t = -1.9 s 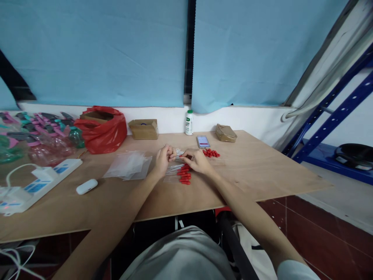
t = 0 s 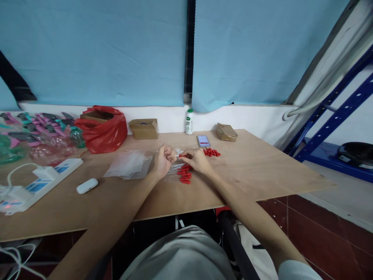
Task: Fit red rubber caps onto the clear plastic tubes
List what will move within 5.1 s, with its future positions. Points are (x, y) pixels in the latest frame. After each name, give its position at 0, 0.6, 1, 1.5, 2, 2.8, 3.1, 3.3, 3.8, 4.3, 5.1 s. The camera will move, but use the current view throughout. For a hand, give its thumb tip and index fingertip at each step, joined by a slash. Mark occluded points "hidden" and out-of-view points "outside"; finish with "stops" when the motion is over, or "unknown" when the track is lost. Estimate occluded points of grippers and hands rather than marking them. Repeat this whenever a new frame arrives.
left hand: (166, 143)/(165, 156) (155, 140)/(167, 149) (157, 141)/(164, 150) (159, 142)/(163, 150) stops
right hand: (179, 158)/(180, 159) (181, 153)/(183, 154) (180, 155)/(181, 152) (181, 155)/(182, 155) (182, 155)/(183, 156) (181, 155)/(184, 157) (181, 155)/(183, 157) (182, 155)/(183, 157) (181, 154)/(182, 155) (181, 154)/(181, 152) (182, 154)/(183, 155)

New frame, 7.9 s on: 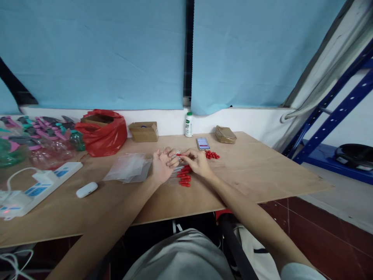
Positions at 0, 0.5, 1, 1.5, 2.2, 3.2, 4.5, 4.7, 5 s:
red rubber cap: (179, 155) (181, 155) (188, 166) hidden hidden hidden hidden hidden hidden
clear plastic tube: (173, 155) (173, 155) (177, 168) hidden hidden hidden hidden hidden hidden
left hand: (163, 148)/(166, 155) (164, 149)/(168, 155) (157, 147)/(167, 156) (176, 159)/(177, 159) (178, 163)/(180, 164) (176, 163)/(175, 165) (174, 156)/(175, 158) stops
right hand: (181, 157)/(181, 158) (182, 156)/(182, 156) (184, 170)/(184, 169) (182, 164)/(185, 164) (207, 144)/(204, 146) (208, 149)/(210, 152) (207, 153)/(208, 152) stops

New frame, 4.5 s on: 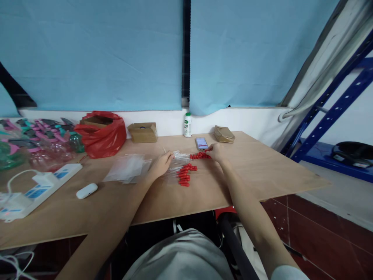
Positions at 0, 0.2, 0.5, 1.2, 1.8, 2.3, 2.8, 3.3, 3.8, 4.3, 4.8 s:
clear plastic tube: (174, 153) (174, 153) (174, 153) (175, 153) (178, 154) (179, 155) (180, 157) stops
left hand: (173, 156)/(174, 158) (173, 156)/(174, 158) (173, 156)/(174, 158) (175, 156)/(175, 159) (178, 156)/(179, 160) (179, 157)/(182, 158) (180, 159)/(183, 160) (180, 161)/(183, 163) (177, 156)/(178, 160) (178, 157)/(178, 160) (179, 158)/(179, 161)
right hand: (206, 153)/(207, 152) (205, 152)/(208, 151) (205, 152)/(206, 150) (206, 150)/(206, 151) (186, 155)/(184, 156) (185, 156)/(184, 158) (186, 158)/(186, 160) (185, 160)/(185, 162) (184, 158)/(183, 157) (183, 158)/(182, 158) (183, 160)/(182, 160)

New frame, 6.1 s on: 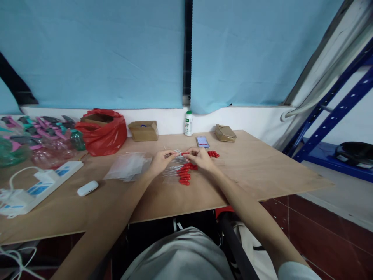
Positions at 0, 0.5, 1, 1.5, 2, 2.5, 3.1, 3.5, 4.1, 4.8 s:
left hand: (179, 154)/(178, 156) (179, 156)/(180, 157) (179, 156)/(179, 158) (180, 157)/(180, 159) (180, 156)/(179, 155) (178, 153)/(178, 156) (162, 143)/(170, 152) (162, 144)/(166, 153) stops

